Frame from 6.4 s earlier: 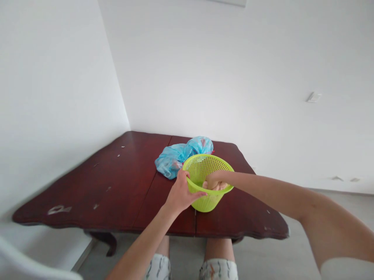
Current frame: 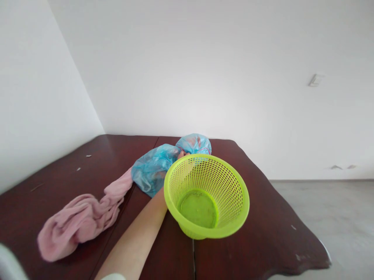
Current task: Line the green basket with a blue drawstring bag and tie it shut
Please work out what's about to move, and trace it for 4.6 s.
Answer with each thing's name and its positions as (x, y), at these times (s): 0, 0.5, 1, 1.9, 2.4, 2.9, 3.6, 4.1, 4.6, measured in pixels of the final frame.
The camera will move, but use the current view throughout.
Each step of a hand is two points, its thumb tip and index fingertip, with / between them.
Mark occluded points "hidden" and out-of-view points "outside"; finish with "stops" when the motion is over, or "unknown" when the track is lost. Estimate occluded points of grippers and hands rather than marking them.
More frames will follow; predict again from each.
blue drawstring bag: (195, 145) (197, 147) (194, 152) (192, 154) (192, 155) (192, 152) (195, 154) (201, 153) (202, 155)

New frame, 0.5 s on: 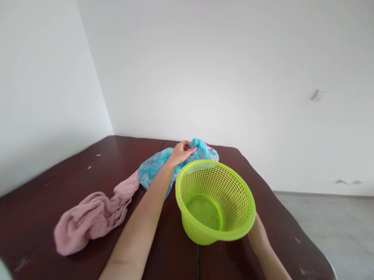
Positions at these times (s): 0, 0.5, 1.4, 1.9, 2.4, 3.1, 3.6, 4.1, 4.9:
blue drawstring bag: (203, 153) (200, 157) (197, 160) (198, 160) (199, 158) (201, 160) (207, 159) (208, 161) (200, 160)
left hand: (198, 148)/(192, 149) (191, 147)/(191, 142) (195, 149)/(194, 149) (200, 152)/(198, 152) (192, 140)/(191, 141) (202, 151)/(188, 153) (164, 119)/(168, 132) (181, 127)/(179, 132) (173, 133)/(170, 132)

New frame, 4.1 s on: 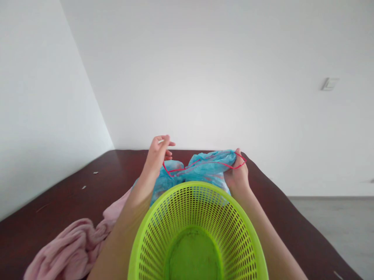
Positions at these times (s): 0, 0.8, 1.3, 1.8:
blue drawstring bag: (207, 171) (199, 171) (196, 170) (195, 170)
left hand: (169, 137)/(170, 142) (164, 144)/(162, 143) (162, 143)/(162, 143) (146, 141)/(148, 144)
right hand: (237, 146)/(231, 157) (226, 148)/(223, 156) (216, 164)/(220, 163) (237, 151)/(238, 153)

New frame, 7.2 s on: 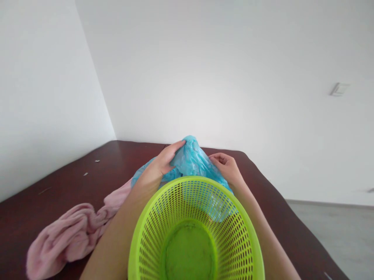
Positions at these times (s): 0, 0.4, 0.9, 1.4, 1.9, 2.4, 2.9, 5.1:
blue drawstring bag: (196, 163) (202, 165) (200, 166) (207, 166) (218, 168) hidden hidden (288, 250)
left hand: (188, 140)/(193, 151) (201, 158)/(204, 153) (201, 155)/(203, 152) unknown
right hand: (209, 157)/(210, 159) (212, 156)/(218, 143) (223, 152)/(226, 146) (220, 152)/(218, 154) (223, 151)/(224, 153) unknown

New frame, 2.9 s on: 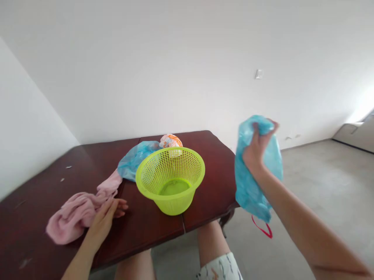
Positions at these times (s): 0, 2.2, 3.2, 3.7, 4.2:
blue drawstring bag: hidden (233, 176) (230, 185) stops
blue drawstring bag: (136, 159) (128, 154) (161, 223) (143, 249) outside
left hand: (121, 198)/(123, 202) (126, 151)/(126, 155) unknown

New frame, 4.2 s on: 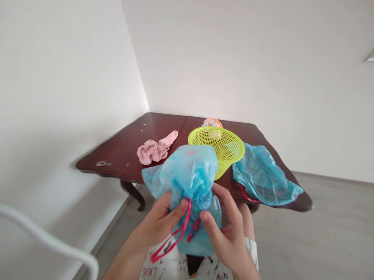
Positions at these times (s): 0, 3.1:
blue drawstring bag: (188, 191) (187, 226)
left hand: (185, 200)/(188, 204) (151, 169)/(157, 173)
right hand: (201, 211)/(208, 187) (261, 212)/(259, 202)

